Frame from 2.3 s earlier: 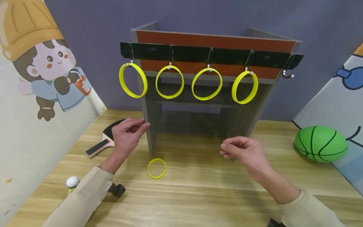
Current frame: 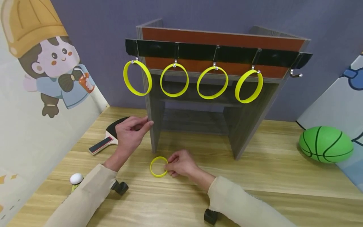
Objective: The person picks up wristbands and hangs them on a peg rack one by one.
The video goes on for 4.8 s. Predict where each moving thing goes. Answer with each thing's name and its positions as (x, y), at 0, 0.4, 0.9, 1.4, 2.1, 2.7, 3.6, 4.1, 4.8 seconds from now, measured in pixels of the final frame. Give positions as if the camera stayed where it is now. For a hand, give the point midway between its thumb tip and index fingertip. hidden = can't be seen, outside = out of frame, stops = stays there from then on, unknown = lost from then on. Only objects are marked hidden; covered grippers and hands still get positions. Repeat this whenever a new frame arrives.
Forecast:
yellow silicone wristband: (159, 167) (161, 171) (168, 185) (183, 191) (214, 172) (251, 146) (293, 89) (293, 83) (284, 87)
right hand: (167, 168) (170, 172) (179, 183) (195, 190) (230, 177) (268, 154) (305, 102) (304, 97) (293, 99)

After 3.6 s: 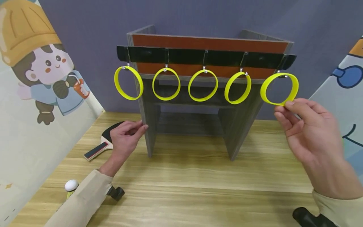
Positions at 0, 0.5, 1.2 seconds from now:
yellow silicone wristband: (279, 89) (279, 84) (271, 88)
right hand: (292, 102) (291, 96) (281, 99)

